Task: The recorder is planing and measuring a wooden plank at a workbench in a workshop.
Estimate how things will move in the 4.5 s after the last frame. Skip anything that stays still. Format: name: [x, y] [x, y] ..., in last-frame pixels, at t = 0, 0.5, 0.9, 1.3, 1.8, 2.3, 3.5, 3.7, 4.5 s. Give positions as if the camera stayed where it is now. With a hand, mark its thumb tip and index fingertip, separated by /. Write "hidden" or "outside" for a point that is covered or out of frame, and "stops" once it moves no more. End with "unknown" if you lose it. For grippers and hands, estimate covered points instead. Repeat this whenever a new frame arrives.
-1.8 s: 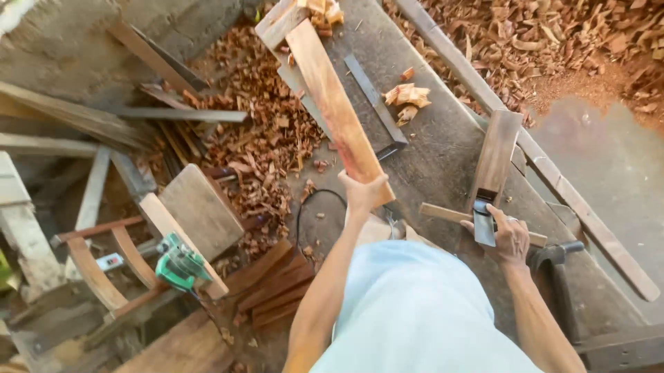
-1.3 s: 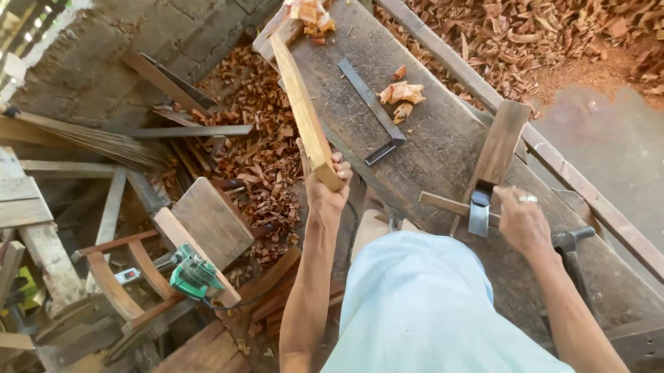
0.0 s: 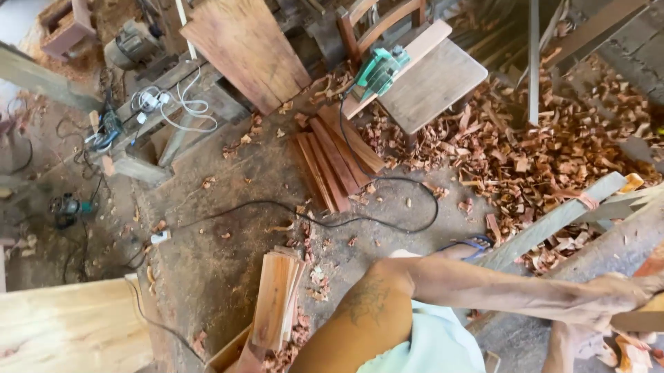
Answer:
orange-brown wooden plank: [645, 306] [608, 280] [551, 274] [561, 279] [636, 281] outside outside outside outside
left hand: [624, 295]/[632, 298] [567, 312]/[589, 319] [581, 263]/[576, 268] [590, 264]/[587, 267] [641, 260]/[646, 277] outside outside outside outside
right hand: [574, 299]/[596, 303] outside/[627, 356] [564, 369]/[552, 359] [544, 370]/[537, 358] outside/[543, 371] outside/[541, 367] outside outside outside

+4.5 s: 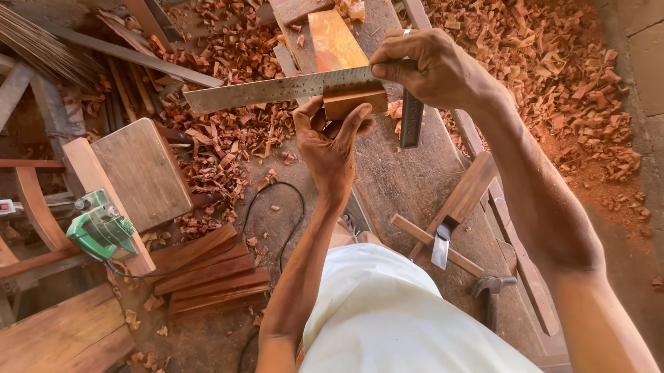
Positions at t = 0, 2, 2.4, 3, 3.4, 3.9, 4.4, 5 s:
orange-brown wooden plank: [340, 57] hidden hidden [384, 109] [381, 145] [357, 165] [361, 172] [361, 160]
metal try square: [316, 85] outside outside [435, 152] [427, 169] [459, 200] [428, 204] [427, 180]
right hand: [378, 75]/[375, 77] outside outside [429, 181]/[434, 178] [416, 203]/[427, 188] [474, 200]/[471, 207] [453, 194]/[458, 198] [458, 189]/[459, 198]

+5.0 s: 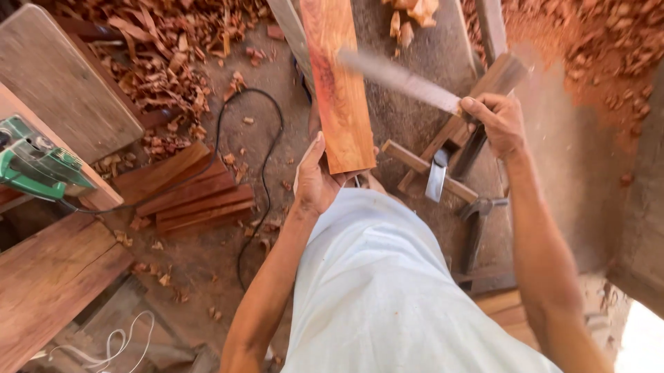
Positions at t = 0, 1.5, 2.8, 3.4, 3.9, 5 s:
orange-brown wooden plank: [337, 73] [310, 41] [306, 27] outside outside outside
metal try square: [425, 91] [451, 57] [535, 66] stops
green electric planer: [36, 163] [36, 163] [36, 163] [36, 163] hidden [82, 141]
wooden hand plane with crossbar handle: [459, 130] [459, 130] [459, 130] [470, 119] [499, 115] [555, 142]
left hand: [319, 134]/[342, 121] [304, 127]/[331, 133] [316, 105]/[302, 69] outside [428, 78]/[393, 52] [94, 159]/[78, 167]
right hand: [463, 107]/[462, 116] [433, 102]/[439, 94] [404, 139]/[392, 101] [441, 153]/[466, 131] [492, 183]/[511, 156] [374, 217]/[380, 204]

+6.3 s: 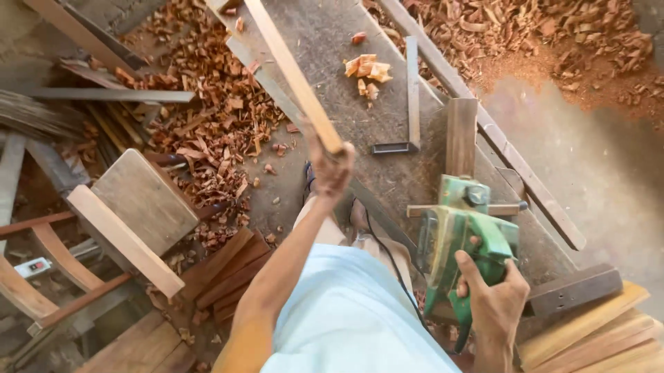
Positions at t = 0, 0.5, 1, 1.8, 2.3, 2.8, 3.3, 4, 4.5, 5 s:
orange-brown wooden plank: [290, 70] [239, 23] [306, 110] [250, 54] stops
green electric planer: [469, 238] [441, 187] [401, 190] [323, 135] [294, 87] [262, 51] [330, 144] [263, 51] [280, 87] [313, 135]
left hand: [345, 144]/[301, 117] [267, 59]/[229, 36] [357, 167]/[321, 147] [303, 231]/[286, 226] [298, 232]/[284, 232] [292, 218]/[278, 220] [303, 210]/[290, 206] [293, 231]/[284, 235] [294, 229]/[284, 230] [296, 229]/[288, 231]
right hand: [460, 253]/[470, 241] [431, 206]/[438, 197] [404, 217]/[413, 209] [345, 179]/[354, 178] [316, 129]/[326, 130] [276, 65]/[284, 67] [352, 187]/[360, 185] [286, 88]/[298, 93] [286, 87]/[294, 88] [335, 180]/[344, 179]

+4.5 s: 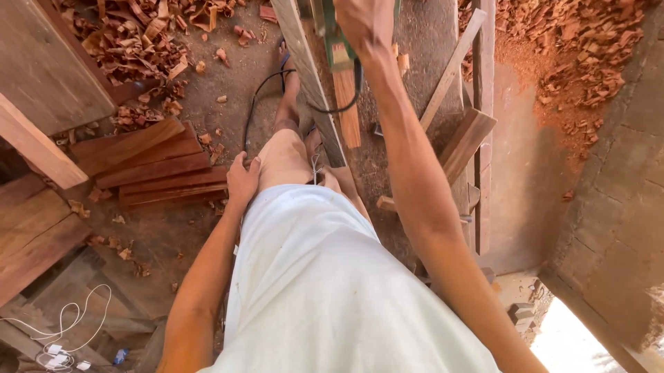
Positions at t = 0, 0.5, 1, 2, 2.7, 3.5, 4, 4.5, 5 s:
orange-brown wooden plank: [347, 104] [347, 104] [347, 104] [347, 104] [347, 104] [347, 104] [347, 104] outside [453, 209]
green electric planer: [340, 31] [357, 138] [358, 55] [339, 39] [361, 147] outside outside [503, 242] [509, 277]
left hand: [256, 159]/[242, 151] [259, 159]/[246, 153] [256, 156]/[244, 153] [257, 164]/[246, 161] [257, 160]/[247, 157] [250, 147]/[239, 145] [267, 97]/[264, 94] [372, 122]/[336, 68] [395, 166]/[372, 98]
right hand: outside [345, 171]/[354, 170] [344, 89]/[357, 97] outside/[347, 38] [360, 181]/[360, 187] outside/[353, 14] outside [520, 259]/[513, 239] [524, 303]/[516, 275]

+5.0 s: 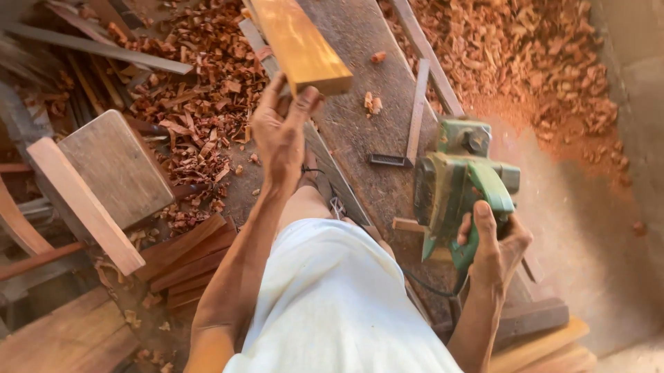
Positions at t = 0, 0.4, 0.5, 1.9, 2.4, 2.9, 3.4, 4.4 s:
orange-brown wooden plank: [298, 41] [296, 55] [297, 52] [325, 82] outside outside outside [309, 42]
green electric planer: [465, 189] [448, 176] [445, 173] [353, 151] [342, 138] [317, 76] [302, 1] [462, 176]
left hand: [310, 91]/[292, 67] [302, 85]/[285, 62] [265, 87]/[271, 68] [332, 91]/[328, 98] [264, 104]/[257, 105] [256, 134]/[257, 141] [246, 128]/[253, 140] [338, 122]/[332, 108]
right hand: [482, 199]/[477, 191] [461, 191]/[459, 182] [457, 190]/[456, 182] [348, 177]/[358, 177] [337, 163]/[346, 165] [313, 100]/[321, 101] [295, 14]/[305, 21] [462, 193]/[468, 186]

